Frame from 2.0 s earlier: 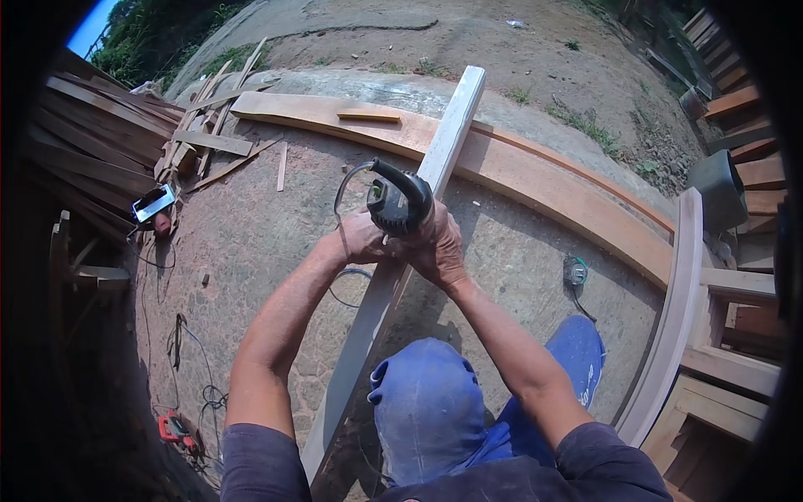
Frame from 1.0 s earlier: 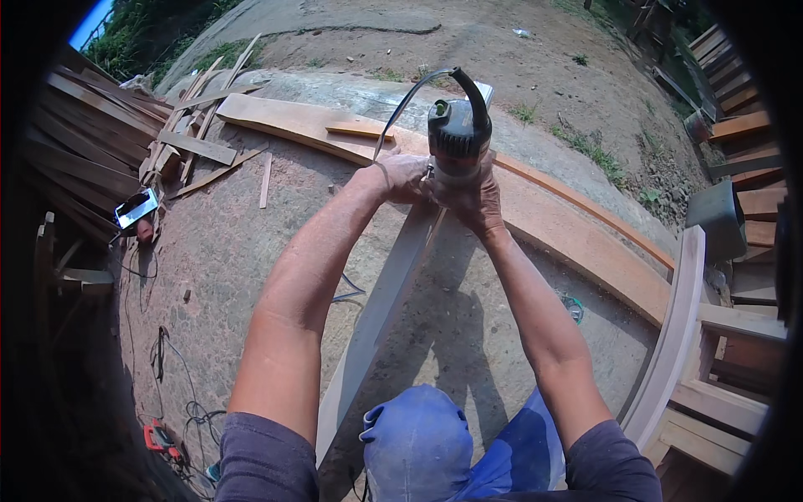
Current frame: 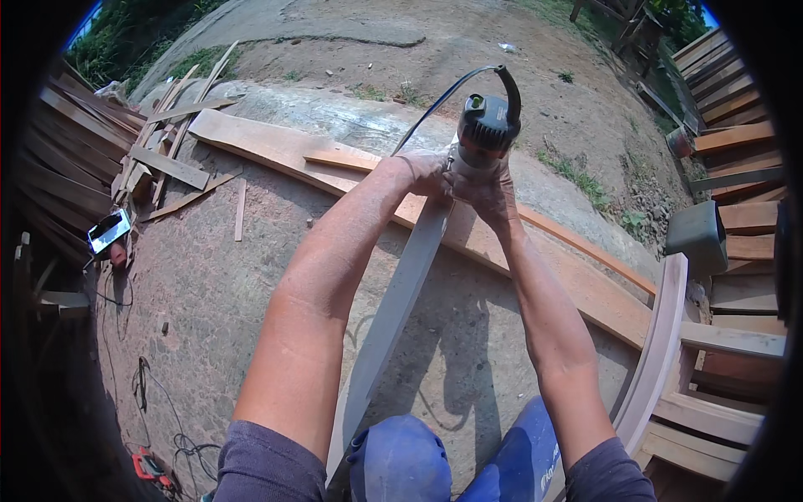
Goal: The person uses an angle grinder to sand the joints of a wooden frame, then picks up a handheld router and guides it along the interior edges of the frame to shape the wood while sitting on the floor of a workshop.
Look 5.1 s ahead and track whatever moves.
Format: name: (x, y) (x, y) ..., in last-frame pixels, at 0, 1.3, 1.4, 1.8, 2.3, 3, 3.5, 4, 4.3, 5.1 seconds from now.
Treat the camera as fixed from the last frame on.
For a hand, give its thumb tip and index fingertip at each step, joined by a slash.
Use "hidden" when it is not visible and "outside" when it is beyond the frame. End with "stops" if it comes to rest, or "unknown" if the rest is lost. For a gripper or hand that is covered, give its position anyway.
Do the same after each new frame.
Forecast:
black corded handheld trim router: (484, 133) (372, 339) (370, 344) (368, 381) (352, 438) (304, 498) outside outside (296, 498) (320, 441)
left hand: (450, 200)/(458, 178) (367, 383)/(392, 349) (367, 392)/(393, 359) (355, 426)/(375, 395) (332, 462)/(333, 437) outside/(302, 491) outside outside/(301, 495) (301, 498)/(301, 483) (317, 459)/(324, 440)
right hand: (457, 177)/(473, 148) (356, 385)/(373, 358) (354, 392)/(374, 363) (341, 417)/(367, 392) (327, 462)/(349, 444) outside outside outside outside (315, 474)/(328, 460)

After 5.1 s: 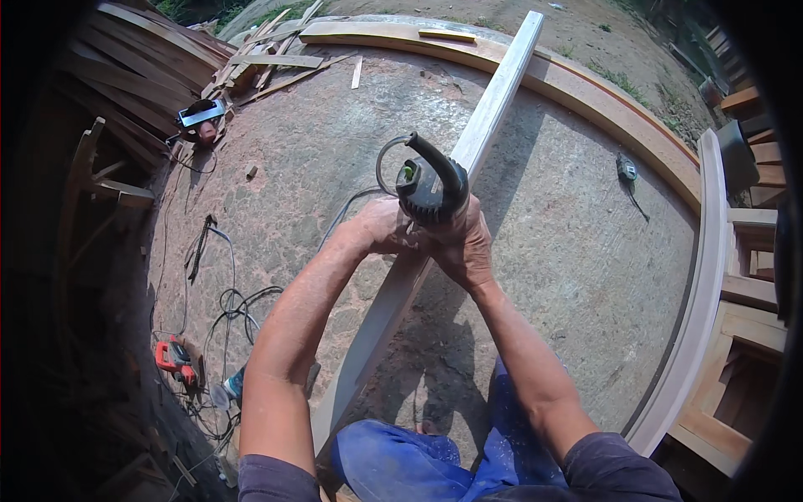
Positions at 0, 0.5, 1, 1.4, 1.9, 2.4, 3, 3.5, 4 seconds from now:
black corded handheld trim router: (433, 192) (468, 128) (507, 77) (474, 127) (390, 292) (384, 311) (369, 361) (326, 419) (308, 458)
left hand: (416, 247)/(427, 220) (444, 190)/(453, 168) (489, 144)/(493, 127) (458, 188)/(469, 171) (375, 329)/(381, 313) (360, 340)/(364, 327) (349, 392)/(357, 366) (329, 435)/(330, 420) (313, 463)/(311, 444)
right hand: (420, 235)/(445, 196) (452, 176)/(480, 136) (479, 122)/(499, 95) (455, 164)/(475, 133) (374, 329)/(397, 288) (365, 353)/(384, 313) (343, 399)/(360, 360) (308, 450)/(316, 424) (305, 481)/(297, 463)

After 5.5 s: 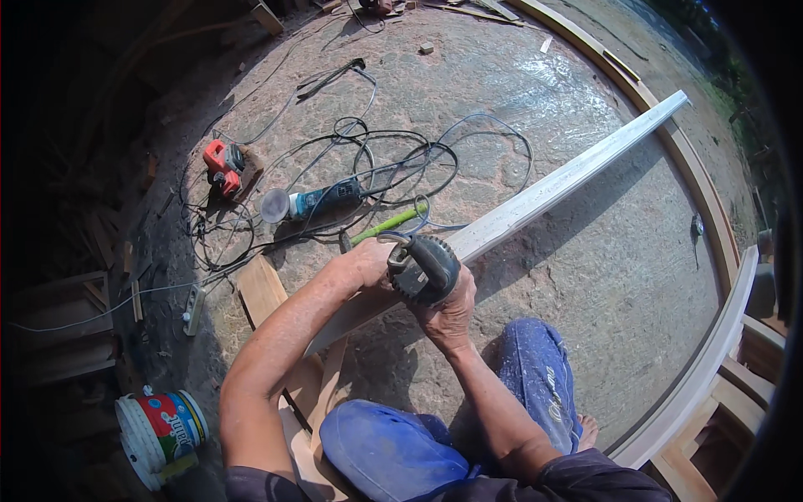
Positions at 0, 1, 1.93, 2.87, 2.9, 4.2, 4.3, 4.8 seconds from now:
black corded handheld trim router: (424, 271) (544, 203) (387, 278) (310, 329) (303, 334) (242, 370) (245, 375) (272, 429)
left hand: (392, 284)/(402, 266) (493, 233)/(503, 213) (358, 312)/(364, 296) (302, 345)/(309, 336) (296, 350)/(304, 341) (269, 395)/(264, 373) (272, 402)/(267, 380) (295, 436)/(287, 418)
right hand: (407, 295)/(444, 255) (501, 229)/(541, 200) (352, 321)/(385, 286) (291, 365)/(305, 332) (288, 368)/(301, 335) (260, 399)/(237, 363) (262, 403)/(237, 368) (286, 445)/(260, 417)

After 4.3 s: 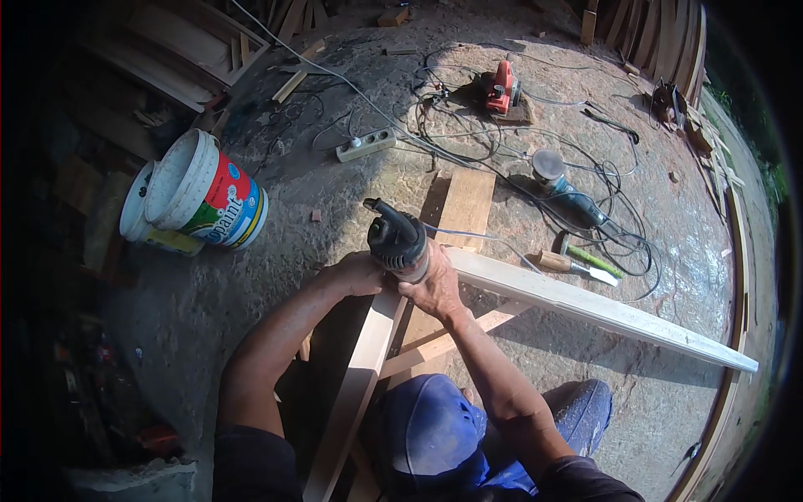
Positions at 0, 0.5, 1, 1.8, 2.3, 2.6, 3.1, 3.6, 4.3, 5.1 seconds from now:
black corded handheld trim router: (400, 246) (371, 313) (369, 307) (390, 259) (391, 250) (397, 238) (397, 237) (406, 245) (464, 260) (548, 293)
left hand: (391, 289)/(404, 268) (373, 336)/(386, 315) (369, 333)/(379, 310) (389, 298)/(398, 276) (398, 292)/(410, 269) (400, 284)/(412, 261) (397, 269)/(409, 250) (410, 259)/(416, 253) (467, 276)/(479, 251) (509, 289)/(519, 279)
right hand: (400, 285)/(412, 235) (381, 341)/(387, 296) (382, 333)/(386, 289) (393, 295)/(406, 249) (394, 289)/(412, 241) (400, 278)/(415, 231) (395, 272)/(423, 232) (403, 281)/(434, 241) (446, 288)/(484, 254) (517, 309)/(552, 285)

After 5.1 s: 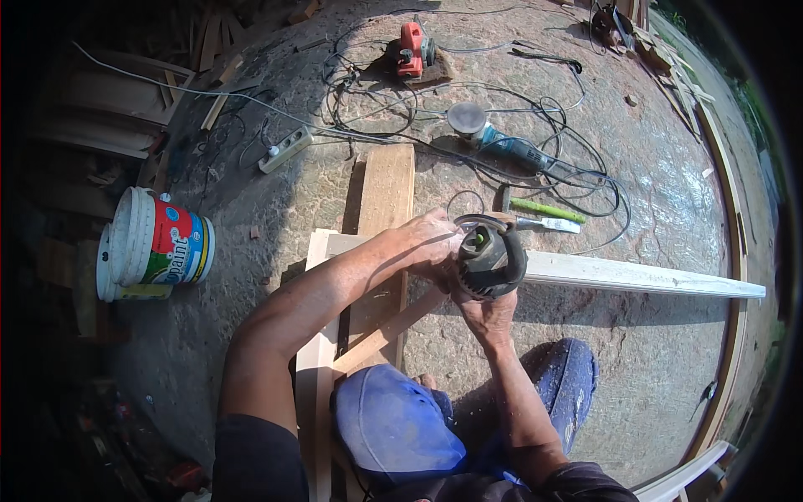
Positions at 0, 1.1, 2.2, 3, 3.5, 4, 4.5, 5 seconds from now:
black corded handheld trim router: (487, 261) (524, 276) (312, 284) (325, 292) (329, 317) (322, 375) (319, 432) (321, 448)
left hand: (444, 264)/(454, 251) (321, 423)/(293, 398) (308, 417)/(300, 403) (325, 330)/(324, 306) (322, 356)/(325, 338) (326, 407)/(323, 391) (332, 449)/(323, 433) (330, 454)/(322, 438)
right hand: (450, 287)/(487, 252) (486, 311)/(505, 283) (318, 335)/(319, 288) (318, 333)/(318, 292) (323, 355)/(321, 319) (322, 410)/(312, 377) (319, 467)/(307, 447) (325, 478)/(307, 463)

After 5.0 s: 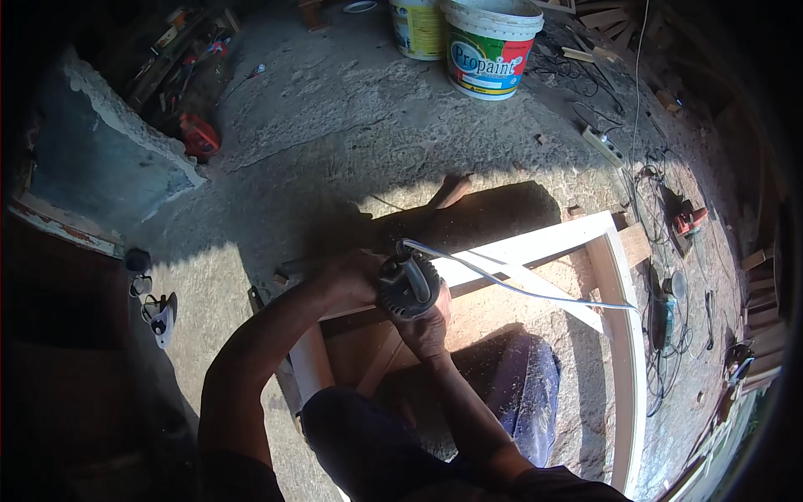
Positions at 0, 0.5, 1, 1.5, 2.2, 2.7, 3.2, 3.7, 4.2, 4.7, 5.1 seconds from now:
black corded handheld trim router: (409, 287) (440, 281) (482, 269) (513, 259) (555, 250) (595, 238) (562, 245) (459, 273) (431, 279) (372, 289) (338, 295)
left hand: (391, 297)/(400, 280) (414, 296)/(420, 275) (457, 283)/(471, 266) (493, 274)/(501, 259) (521, 266)/(535, 243) (551, 254)/(565, 230) (515, 261)/(529, 242) (427, 296)/(432, 270) (398, 317)/(402, 286) (355, 313)/(362, 294) (329, 327)/(333, 297)
right hand: (382, 310)/(397, 283) (414, 295)/(439, 265) (466, 278)/(490, 249) (496, 273)/(515, 244) (529, 258)/(546, 236) (566, 243)/(578, 232) (528, 252)/(541, 241) (421, 293)/(448, 272) (391, 302)/(412, 281) (336, 312)/(370, 276) (314, 326)/(340, 287)

